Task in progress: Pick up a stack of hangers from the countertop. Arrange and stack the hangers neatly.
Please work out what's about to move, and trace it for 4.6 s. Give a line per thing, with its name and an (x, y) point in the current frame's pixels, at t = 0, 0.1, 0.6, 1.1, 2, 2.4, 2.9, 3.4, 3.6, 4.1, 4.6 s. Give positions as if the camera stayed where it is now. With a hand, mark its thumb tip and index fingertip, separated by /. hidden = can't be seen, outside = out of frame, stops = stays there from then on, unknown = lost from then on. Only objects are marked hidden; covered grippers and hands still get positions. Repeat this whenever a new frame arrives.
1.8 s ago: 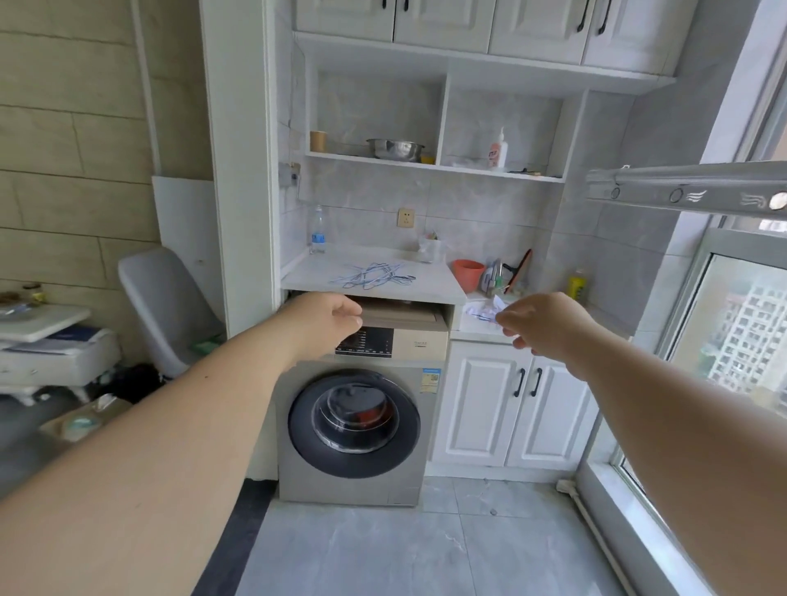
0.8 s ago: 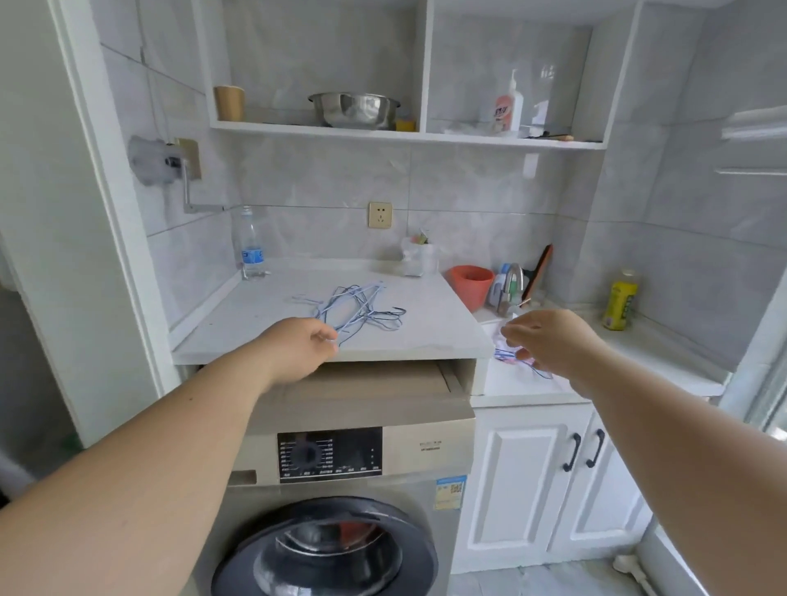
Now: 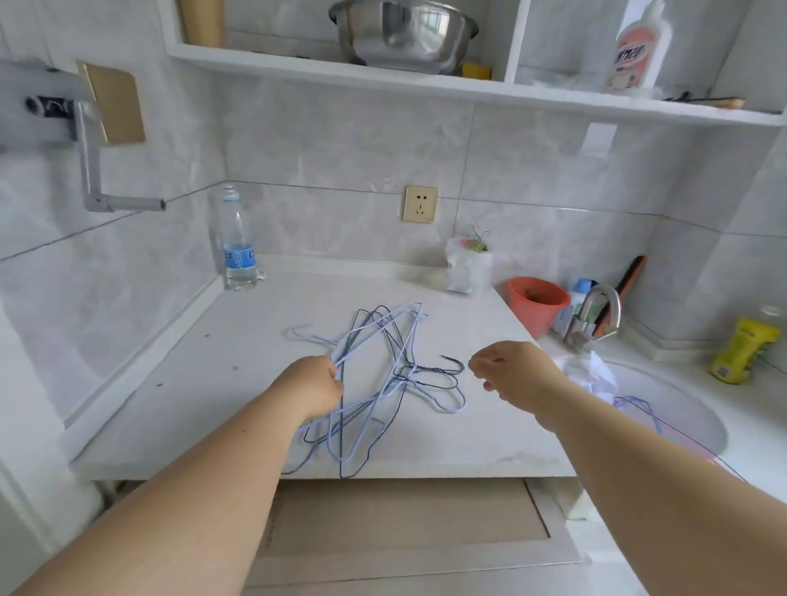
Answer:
bunch of light and dark blue hangers: (369, 381) (369, 381) (369, 362) (362, 354) (371, 357) (374, 351) (386, 349) (396, 333) (399, 334) (355, 360) (353, 374)
left hand: (333, 379)/(339, 379) (336, 381)/(333, 376) (332, 356)/(341, 358) (335, 319)/(355, 304) (364, 390)/(364, 393) (408, 392)/(388, 376) (385, 394)/(387, 400) (386, 358)/(395, 358) (392, 355)/(403, 356) (370, 329)/(379, 328) (374, 327)/(374, 337)
right hand: (477, 365)/(476, 377) (467, 367)/(469, 379) (445, 356)/(440, 360) (447, 353)/(449, 359) (463, 362)/(461, 359) (476, 354)/(474, 345) (488, 358)/(485, 351) (467, 352)/(464, 345) (443, 341)/(442, 326) (405, 307)/(405, 311) (375, 313)/(371, 312)

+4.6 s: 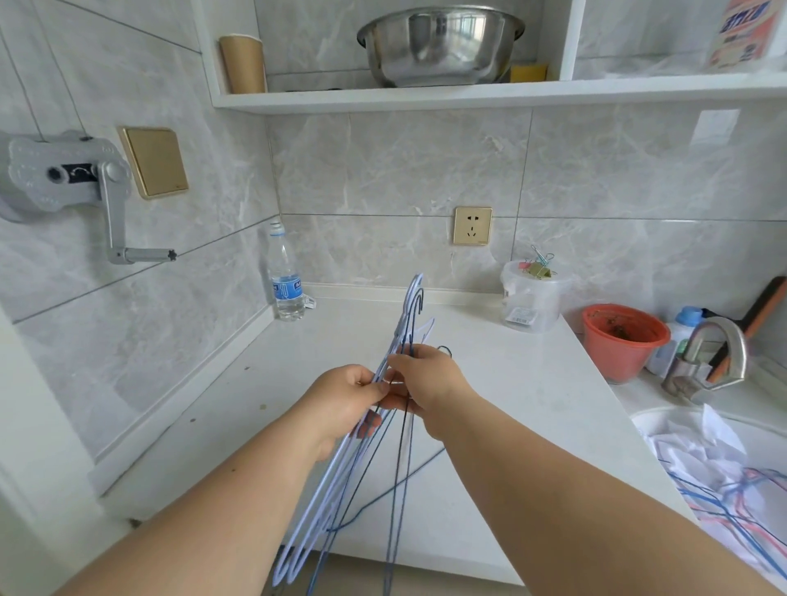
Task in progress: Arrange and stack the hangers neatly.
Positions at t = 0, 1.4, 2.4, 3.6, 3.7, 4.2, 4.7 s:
bunch of light and dark blue hangers: (359, 436) (348, 447) (339, 428) (354, 401) (352, 399) (372, 423) (394, 419)
thin dark blue wire hanger: (403, 461) (403, 461) (417, 436) (429, 415) (432, 412) (384, 424) (407, 425)
left hand: (385, 381)/(385, 394) (379, 371)/(385, 390) (357, 362)/(364, 373) (367, 358)/(369, 368) (363, 354)/(368, 363) (394, 383)/(392, 395) (398, 393)/(398, 404)
right hand: (391, 362)/(387, 361) (368, 352)/(368, 333) (500, 449)/(511, 448) (437, 318)/(420, 326) (443, 318)/(426, 323) (424, 323)/(411, 328) (445, 329)/(441, 254)

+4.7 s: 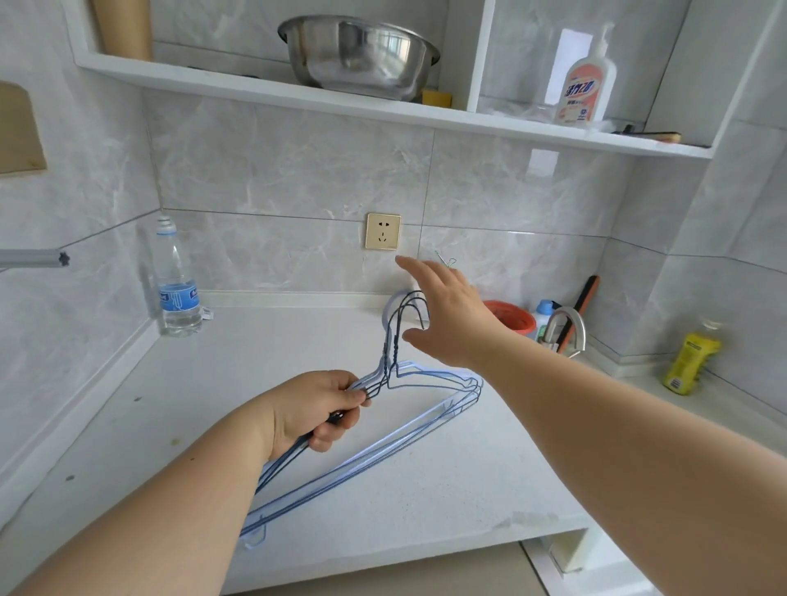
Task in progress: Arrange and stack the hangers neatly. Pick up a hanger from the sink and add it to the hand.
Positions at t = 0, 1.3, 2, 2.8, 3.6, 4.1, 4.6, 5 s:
bunch of light and dark blue hangers: (363, 424) (503, 435) (575, 393) (572, 401) (588, 391) (570, 404) (560, 408) (567, 403)
few bright blue hangers: (611, 451) (611, 451) (630, 460) (639, 393) (673, 380) (598, 406) (563, 409) (561, 405)
pink hanger: (608, 459) (608, 459) (608, 459) (608, 459) (608, 459) (608, 459) (628, 449) (627, 452)
thin dark blue wire hanger: hidden hidden (770, 433) (770, 433) (770, 433) (770, 433) (667, 442) (659, 442)
left hand: (362, 397)/(366, 408) (560, 292)/(569, 313) (581, 285)/(599, 295) (577, 289)/(594, 295) (581, 258)/(600, 265) (564, 257)/(566, 265) (533, 282)/(545, 282) (542, 284)/(554, 283)
right hand: (407, 330)/(398, 259) (551, 286)/(516, 288) (620, 444)/(622, 448) (663, 426)/(650, 426) (660, 363)/(647, 355) (583, 379)/(580, 376) (627, 443)/(621, 434) (630, 444)/(620, 445)

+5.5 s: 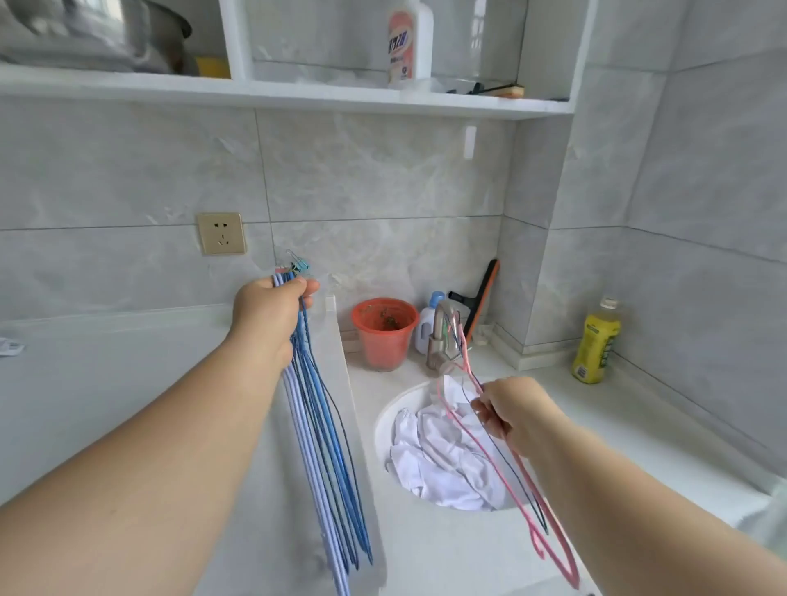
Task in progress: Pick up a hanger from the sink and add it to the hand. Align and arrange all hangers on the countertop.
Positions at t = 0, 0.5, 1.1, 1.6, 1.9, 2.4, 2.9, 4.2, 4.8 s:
bunch of light and dark blue hangers: (322, 430) (250, 439) (117, 451) (106, 476) (90, 492) (75, 500) outside (26, 441) (48, 435)
few bright blue hangers: (338, 436) (271, 444) hidden hidden hidden hidden hidden hidden hidden
pink hanger: (507, 461) (279, 455) (123, 471) (111, 488) (76, 508) (63, 511) outside outside (23, 447)
thin dark blue wire hanger: (504, 455) (274, 426) (235, 426) (98, 473) hidden hidden hidden hidden hidden
left hand: (299, 278)/(307, 278) (246, 248)/(238, 260) (125, 260)/(111, 256) (138, 278)/(129, 280) (150, 299)/(134, 301) (118, 325)/(115, 322) (57, 312)/(55, 302) outside outside
right hand: (490, 403)/(478, 399) (283, 358)/(271, 347) (270, 388)/(250, 387) (163, 432)/(142, 441) (118, 448)/(115, 464) (73, 488)/(110, 487) (151, 405)/(130, 308) (102, 392)/(108, 397) (134, 384)/(148, 395)

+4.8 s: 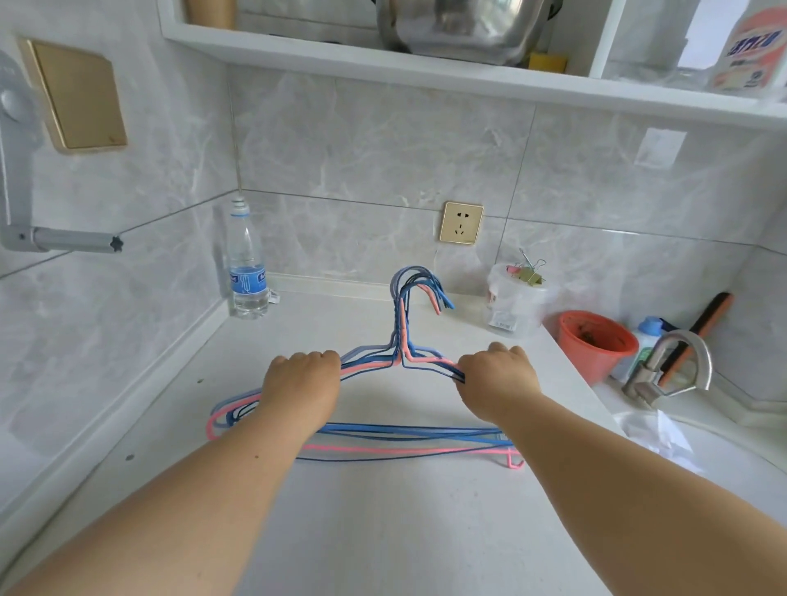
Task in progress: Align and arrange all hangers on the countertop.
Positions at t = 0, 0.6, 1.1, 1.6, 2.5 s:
bunch of light and dark blue hangers: (393, 396) (385, 319) (387, 285) stops
pink hanger: (396, 406) (389, 324) (389, 288) stops
left hand: (309, 375)/(324, 366) (322, 298)/(332, 290) (333, 268)/(341, 265) (336, 266)/(342, 261) (341, 285)/(336, 248)
right hand: (461, 366)/(465, 378) (441, 302)/(439, 304) (435, 274)/(435, 276) (433, 272)/(434, 273) (435, 286)/(439, 260)

